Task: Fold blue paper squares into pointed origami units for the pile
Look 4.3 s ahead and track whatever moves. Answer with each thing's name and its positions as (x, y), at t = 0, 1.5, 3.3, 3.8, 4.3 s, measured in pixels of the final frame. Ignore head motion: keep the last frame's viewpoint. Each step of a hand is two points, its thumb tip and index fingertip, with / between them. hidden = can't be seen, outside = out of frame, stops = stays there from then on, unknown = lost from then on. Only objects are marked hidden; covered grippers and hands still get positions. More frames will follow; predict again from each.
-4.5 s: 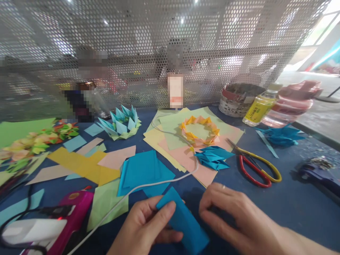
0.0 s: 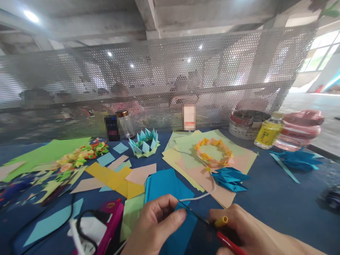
blue paper sheet: (181, 232) (192, 242) (190, 225) (211, 242) (190, 217)
scissors with red and yellow handles: (219, 231) (220, 242) (219, 219) (227, 209) (225, 207)
left hand: (188, 207)/(179, 216) (194, 223)/(187, 227) (182, 199)/(175, 201) unknown
right hand: outside/(225, 251) outside/(205, 239) (200, 233)/(215, 252) (206, 219)/(216, 222) (206, 206)/(210, 224)

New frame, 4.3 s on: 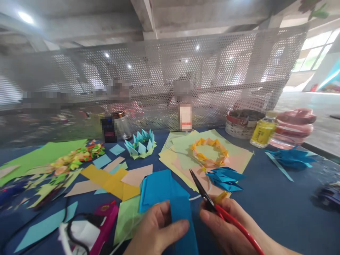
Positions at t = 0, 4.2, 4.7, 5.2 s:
blue paper sheet: (182, 218) hidden hidden (184, 236)
scissors with red and yellow handles: (218, 207) hidden hidden (209, 238)

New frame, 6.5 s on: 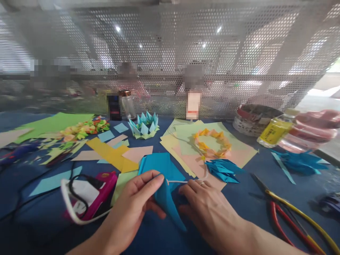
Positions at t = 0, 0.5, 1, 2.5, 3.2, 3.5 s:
blue paper sheet: (168, 202) (168, 194) (190, 201) (195, 196) (194, 199) (190, 205)
left hand: (170, 174)/(166, 187) (168, 171)/(164, 180) (182, 177)/(183, 173) (193, 183)/(190, 196) (193, 196)/(192, 193) (193, 210)/(197, 199)
right hand: (186, 206)/(183, 206) (191, 215)/(189, 214) (209, 198)/(205, 192) (203, 191)/(204, 197) (204, 191)/(203, 198) (208, 206)/(193, 205)

